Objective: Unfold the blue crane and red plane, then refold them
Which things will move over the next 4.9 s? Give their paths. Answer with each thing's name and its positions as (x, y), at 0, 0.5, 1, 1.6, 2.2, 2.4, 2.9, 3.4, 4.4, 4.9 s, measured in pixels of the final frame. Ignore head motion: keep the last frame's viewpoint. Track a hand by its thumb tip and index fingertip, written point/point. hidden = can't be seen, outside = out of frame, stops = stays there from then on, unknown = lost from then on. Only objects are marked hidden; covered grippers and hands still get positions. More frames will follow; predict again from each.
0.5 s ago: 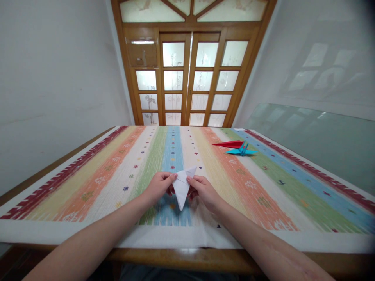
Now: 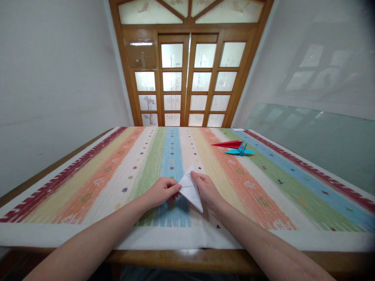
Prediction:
white folded origami paper: (190, 190) (190, 192) (190, 194) (190, 195) (183, 181) (180, 178) (186, 177) (186, 176) (179, 179) (179, 177)
left hand: (182, 186)/(177, 197) (182, 188)/(177, 199) (183, 189)/(176, 200) (182, 191)/(176, 201) (183, 182)/(183, 193) (183, 186)/(179, 192) (173, 181)/(172, 182) stops
right hand: (190, 172)/(191, 184) (189, 174)/(190, 184) (193, 172)/(195, 182) (195, 171)/(198, 182) (180, 185)/(177, 181) (180, 184)/(179, 184) (184, 184)/(179, 182) (186, 183)/(181, 182) (190, 183)/(185, 182) (189, 182)/(186, 183)

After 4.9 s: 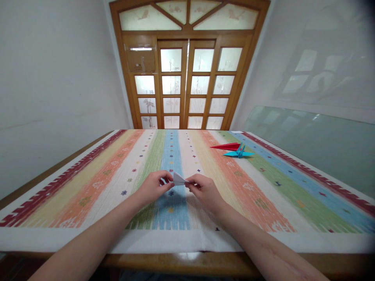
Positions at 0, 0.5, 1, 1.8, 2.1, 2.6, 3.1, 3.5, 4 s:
white folded origami paper: (178, 180) (176, 182) (176, 179) (175, 178) (176, 177) (180, 176) (179, 177) (177, 179) (179, 190)
left hand: (174, 184)/(173, 183) (175, 187)/(174, 185) (176, 185)/(176, 183) (178, 186)/(181, 181) (175, 185)/(181, 179) (177, 186)/(183, 182) (176, 184)/(174, 165) (173, 182)/(169, 162) (179, 186)/(178, 191)
right hand: (188, 185)/(185, 185) (186, 187)/(183, 187) (185, 186)/(183, 187) (186, 180)/(180, 179) (186, 178)/(180, 174) (185, 178)/(181, 174) (182, 184)/(179, 177) (181, 186)/(178, 176) (184, 185)/(183, 172)

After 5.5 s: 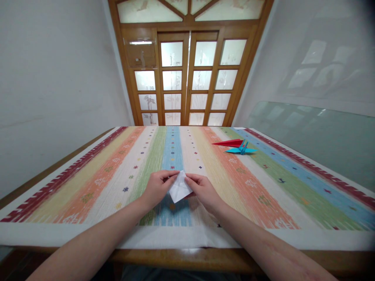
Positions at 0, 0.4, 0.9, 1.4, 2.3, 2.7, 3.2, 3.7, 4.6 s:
white folded origami paper: (180, 187) (181, 192) (185, 185) (186, 183) (189, 179) (187, 182) (186, 184) (188, 187) (180, 187)
left hand: (176, 176)/(180, 173) (180, 179)/(184, 177) (181, 178)/(182, 182) (185, 183)/(180, 192) (185, 186)/(180, 194) (189, 192)/(186, 201) (186, 189)/(181, 199) (180, 189)/(184, 179) (177, 177)/(178, 174)
right hand: (184, 178)/(179, 178) (183, 177)/(181, 182) (191, 171)/(191, 178) (193, 170)/(194, 177) (197, 167)/(196, 174) (195, 169)/(194, 176) (193, 170)/(193, 178) (189, 174)/(189, 179) (185, 176)/(181, 178)

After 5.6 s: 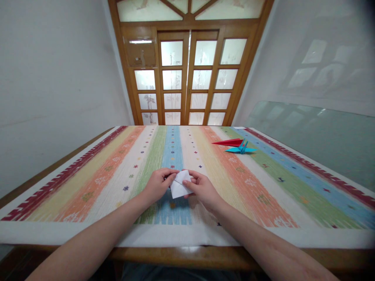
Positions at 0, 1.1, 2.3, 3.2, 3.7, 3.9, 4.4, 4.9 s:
white folded origami paper: (180, 184) (186, 179) (179, 176) (178, 188) (184, 174) (183, 174) (183, 174) (182, 178)
right hand: (182, 181)/(180, 174) (186, 178)/(190, 165) (195, 177)/(186, 170) (183, 193)/(176, 190) (186, 179)/(183, 178) (187, 175)/(184, 183) (188, 174)/(185, 166) (186, 173)/(185, 165)

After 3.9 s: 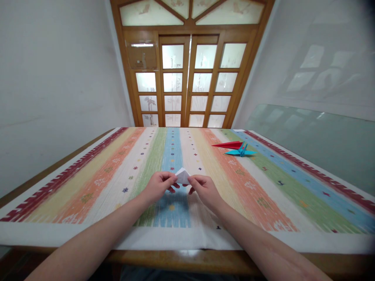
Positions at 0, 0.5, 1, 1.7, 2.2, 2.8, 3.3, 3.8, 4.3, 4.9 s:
white folded origami paper: (183, 176) (182, 176) (182, 180) (184, 186) (184, 185) (181, 190) (181, 182) (182, 178) stops
left hand: (179, 177)/(180, 183) (177, 177)/(180, 169) (178, 178)/(184, 173) (179, 179)/(184, 178) (181, 181)/(178, 188) (176, 176)/(171, 192) (182, 183)/(176, 198) (184, 190)/(180, 202) (177, 179)/(178, 174) (179, 182)/(179, 180)
right hand: (187, 177)/(184, 185) (188, 176)/(185, 168) (186, 175)/(185, 167) (182, 179)/(180, 183) (183, 177)/(182, 184) (181, 182)/(181, 191) (184, 179)/(183, 188) (185, 177)/(186, 187) (184, 180)/(187, 189) (186, 183)/(180, 183)

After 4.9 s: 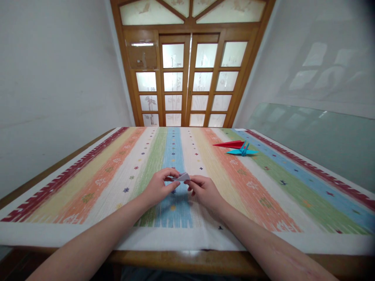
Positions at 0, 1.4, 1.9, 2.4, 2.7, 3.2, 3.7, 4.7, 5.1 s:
left hand: (180, 183)/(180, 181) (181, 182)/(180, 175) (180, 179)/(179, 180) (182, 185)/(178, 189) (183, 191)/(180, 197) (181, 186)/(179, 187) (179, 179)/(177, 190) (180, 186)/(183, 180) (180, 185)/(182, 182)
right hand: (187, 183)/(182, 183) (180, 186)/(181, 177) (182, 184)/(181, 182) (185, 181)/(186, 185) (183, 184)/(183, 188) (183, 184)/(184, 188) (185, 182)/(186, 189) (188, 178)/(186, 184) (190, 176)/(185, 184)

